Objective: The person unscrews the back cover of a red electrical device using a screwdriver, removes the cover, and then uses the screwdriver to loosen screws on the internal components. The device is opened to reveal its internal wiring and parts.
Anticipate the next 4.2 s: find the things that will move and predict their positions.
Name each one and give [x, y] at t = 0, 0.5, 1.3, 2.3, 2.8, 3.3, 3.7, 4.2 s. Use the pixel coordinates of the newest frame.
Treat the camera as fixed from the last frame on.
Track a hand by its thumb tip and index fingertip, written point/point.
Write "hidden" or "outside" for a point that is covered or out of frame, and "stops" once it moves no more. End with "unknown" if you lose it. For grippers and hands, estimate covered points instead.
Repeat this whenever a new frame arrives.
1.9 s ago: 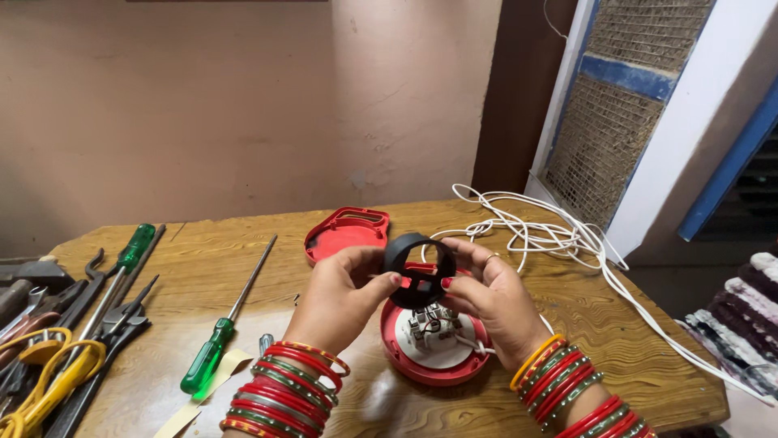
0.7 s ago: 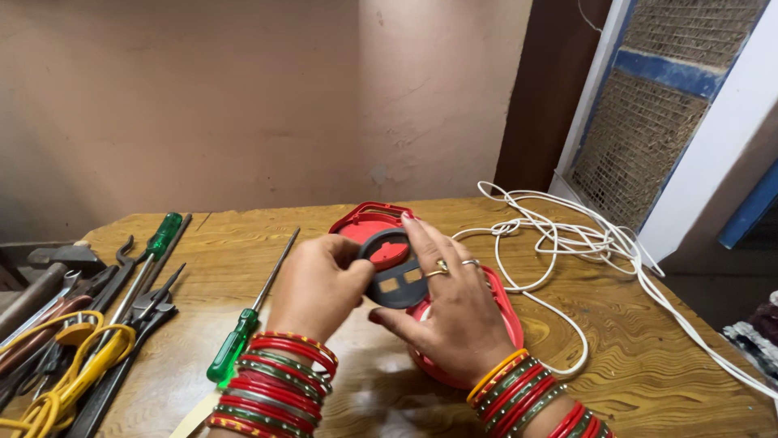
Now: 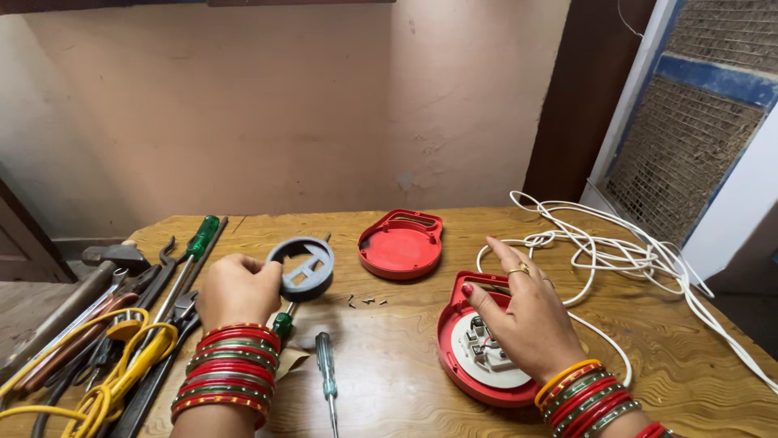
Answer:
black round plastic insert with cutouts: [300, 268] [317, 286] [320, 280] stops
small clear-handled tester screwdriver: [328, 380] [328, 380] [328, 380] [348, 332] [463, 363] [448, 320] [469, 256] [467, 242]
left hand: [274, 265]/[266, 274] [290, 276]/[273, 292] [304, 266]/[293, 269] [342, 305]/[316, 284] [400, 253]/[372, 234] [417, 273]/[393, 245] [404, 255]/[393, 223] [410, 259]/[397, 230]
right hand: [472, 289]/[496, 237] [473, 286]/[494, 236] [526, 294]/[528, 269] [518, 299]/[518, 276] [531, 297]/[529, 276] [531, 304]/[525, 284] [555, 298]/[547, 277] [509, 306]/[504, 294]

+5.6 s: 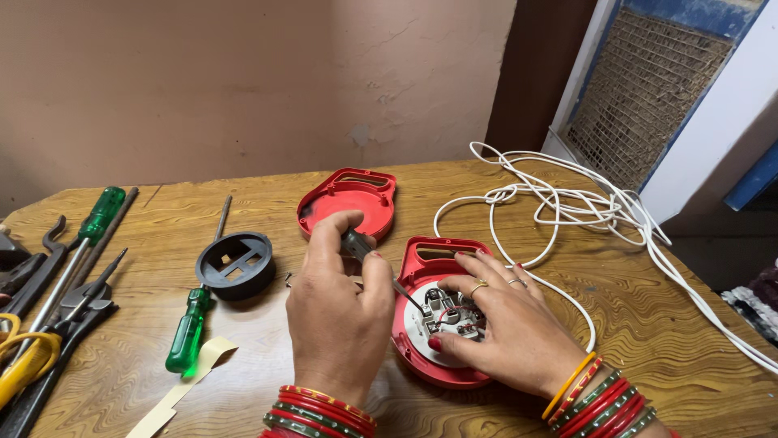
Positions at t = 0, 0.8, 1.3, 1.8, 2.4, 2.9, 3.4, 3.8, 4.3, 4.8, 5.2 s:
small clear-handled tester screwdriver: [378, 268] [374, 272] [382, 272] [390, 282] [422, 301] [444, 332] [451, 373] [416, 327] [419, 325] [431, 337] [439, 346]
left hand: [371, 248]/[356, 218] [366, 252]/[344, 227] [380, 256]/[357, 234] [410, 277]/[379, 264] [445, 299]/[417, 285] [457, 339]/[429, 333] [457, 368]/[431, 359] [440, 327]/[410, 320] [443, 321]/[411, 321] [468, 368]/[459, 370] [477, 383]/[466, 378]
right hand: [440, 346]/[441, 281] [441, 345]/[439, 281] [439, 345]/[439, 283] [437, 347]/[440, 281] [439, 345]/[441, 285] [446, 339]/[444, 282] [443, 345]/[444, 283] [438, 342]/[442, 287] [437, 340]/[442, 286] [450, 334]/[443, 286] [444, 346]/[442, 286]

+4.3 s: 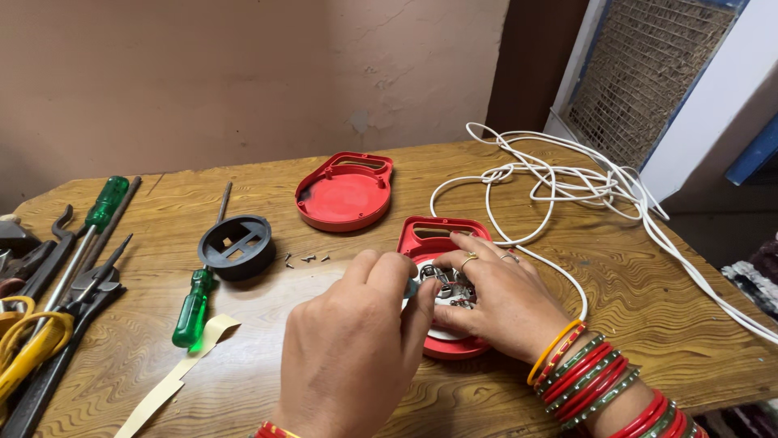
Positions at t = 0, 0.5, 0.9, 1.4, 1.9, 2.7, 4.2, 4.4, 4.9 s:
small clear-handled tester screwdriver: [412, 288] [425, 303] [434, 312] [421, 305] [405, 297] hidden [343, 256] [352, 263] [359, 260]
left hand: [435, 284]/[405, 285] [461, 331]/[452, 333] [470, 345]/[460, 341] [454, 341]/[445, 336] [417, 297]/[403, 276] [443, 327]/[434, 330] [335, 244]/[332, 242] [343, 248]/[339, 246] [348, 250]/[348, 246]
right hand: [434, 310]/[438, 259] [446, 304]/[439, 259] [441, 316]/[438, 258] [442, 305]/[440, 259] [433, 315]/[437, 260] [440, 310]/[440, 256] [440, 283]/[436, 265] [435, 283]/[431, 275] [431, 287]/[428, 276]

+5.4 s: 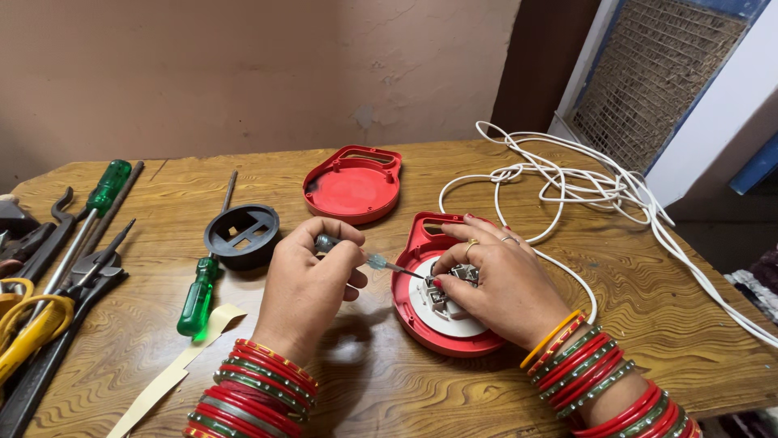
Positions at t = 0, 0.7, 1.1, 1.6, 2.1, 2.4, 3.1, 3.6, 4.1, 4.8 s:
small clear-handled tester screwdriver: [370, 259] [367, 260] [368, 261] [360, 269] [367, 257] [359, 271] [356, 269] [359, 265] [360, 271] [352, 257]
left hand: [355, 244]/[360, 241] [350, 246]/[357, 241] [343, 253]/[352, 246] [330, 262]/[337, 255] [354, 242]/[346, 233] [341, 254]/[334, 251] [337, 256]/[334, 253] [345, 250]/[339, 249] [339, 258]/[338, 261] [334, 242]/[330, 239]
right hand: [442, 282]/[441, 273] [442, 284]/[441, 273] [441, 284]/[440, 274] [441, 283]/[442, 276] [440, 281]/[441, 274] [448, 275]/[445, 264] [434, 306]/[443, 232] [440, 329]/[442, 251] stops

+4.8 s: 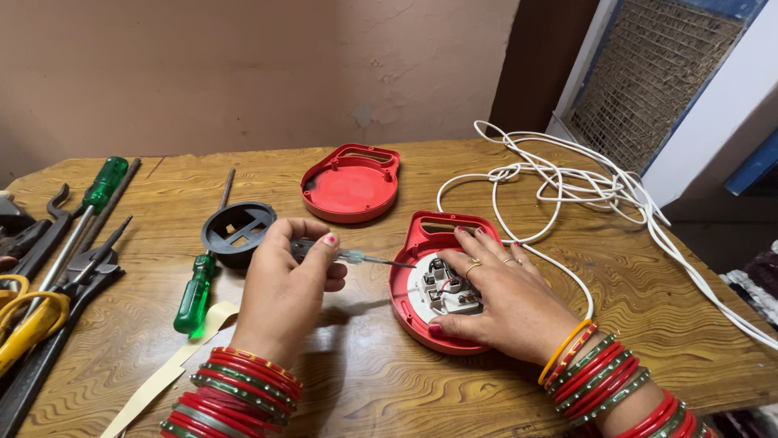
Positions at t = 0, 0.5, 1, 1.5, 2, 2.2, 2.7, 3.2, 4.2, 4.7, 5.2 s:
small clear-handled tester screwdriver: [350, 255] [361, 259] [364, 258] [357, 264] [360, 259] [364, 256] [361, 265] [362, 258] [422, 289] [431, 297] [440, 305]
left hand: [332, 240]/[327, 237] [348, 240]/[342, 242] [352, 238]/[346, 238] [341, 247]/[338, 244] [345, 241]/[343, 237] [349, 243]/[346, 236] [339, 253]/[340, 252] [351, 251]/[337, 250] [438, 300]/[404, 301] [449, 315]/[452, 268] [450, 339]/[439, 334]

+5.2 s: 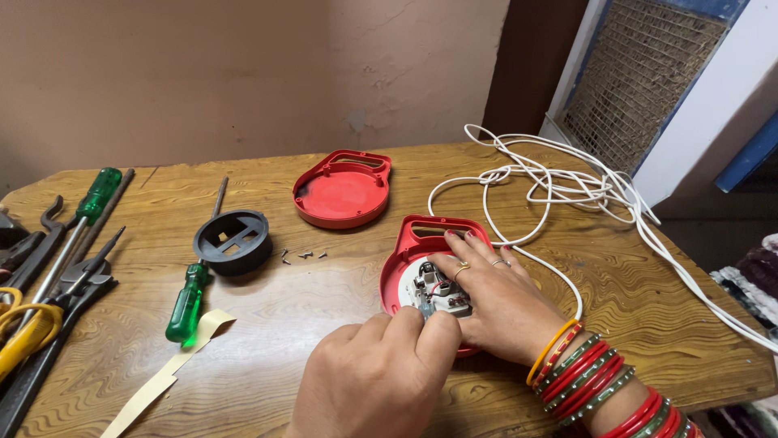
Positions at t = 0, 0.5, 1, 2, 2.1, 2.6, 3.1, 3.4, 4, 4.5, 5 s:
small clear-handled tester screwdriver: [427, 310] [426, 315] [429, 303] [350, 250] [350, 251] [341, 246] [334, 241] [335, 236] [340, 229] [351, 243] [371, 239]
left hand: [437, 344]/[425, 340] [438, 350]/[424, 354] [413, 339]/[406, 332] [340, 248]/[328, 238] [330, 251]/[329, 243] [322, 243]/[321, 238] [318, 238]/[315, 234] [315, 237]/[316, 230] [322, 233]/[322, 225] [333, 246]/[334, 235] [354, 247]/[356, 233]
right hand: [442, 322]/[432, 253] [439, 325]/[432, 251] [430, 323]/[430, 253] [481, 246]/[480, 231] [477, 250]/[477, 232] [454, 274]/[499, 209] [415, 340]/[467, 223] [458, 355]/[448, 222] [411, 340]/[480, 228] [456, 358]/[450, 233] [432, 336]/[463, 226]

